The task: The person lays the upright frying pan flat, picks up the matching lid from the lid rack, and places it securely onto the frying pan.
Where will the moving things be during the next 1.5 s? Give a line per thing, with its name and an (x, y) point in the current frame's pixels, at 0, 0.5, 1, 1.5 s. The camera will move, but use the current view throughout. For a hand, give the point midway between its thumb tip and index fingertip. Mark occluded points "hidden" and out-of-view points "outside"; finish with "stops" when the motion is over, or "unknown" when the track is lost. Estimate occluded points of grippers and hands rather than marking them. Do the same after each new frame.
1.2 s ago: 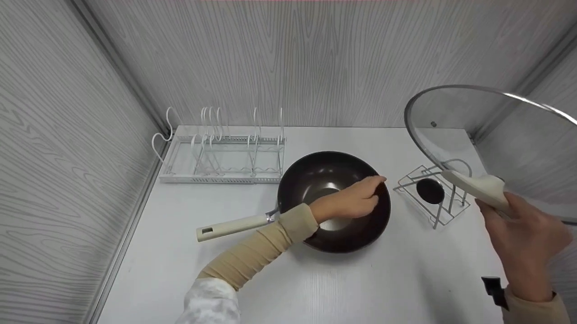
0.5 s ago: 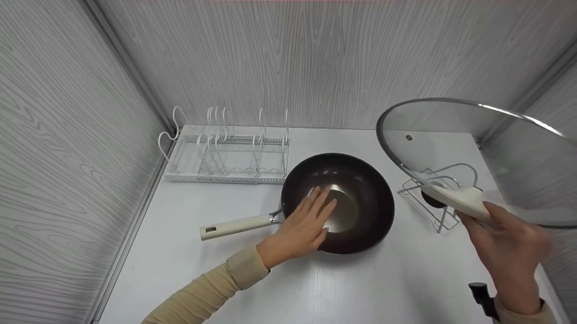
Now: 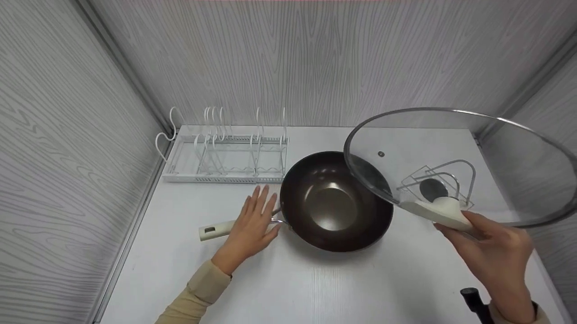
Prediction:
glass pan lid with cream handle: (462, 167) (435, 168) (399, 166) (371, 172)
left hand: (274, 205) (253, 213) (249, 214) (249, 216)
right hand: (444, 213) (425, 217) (402, 211) (379, 208)

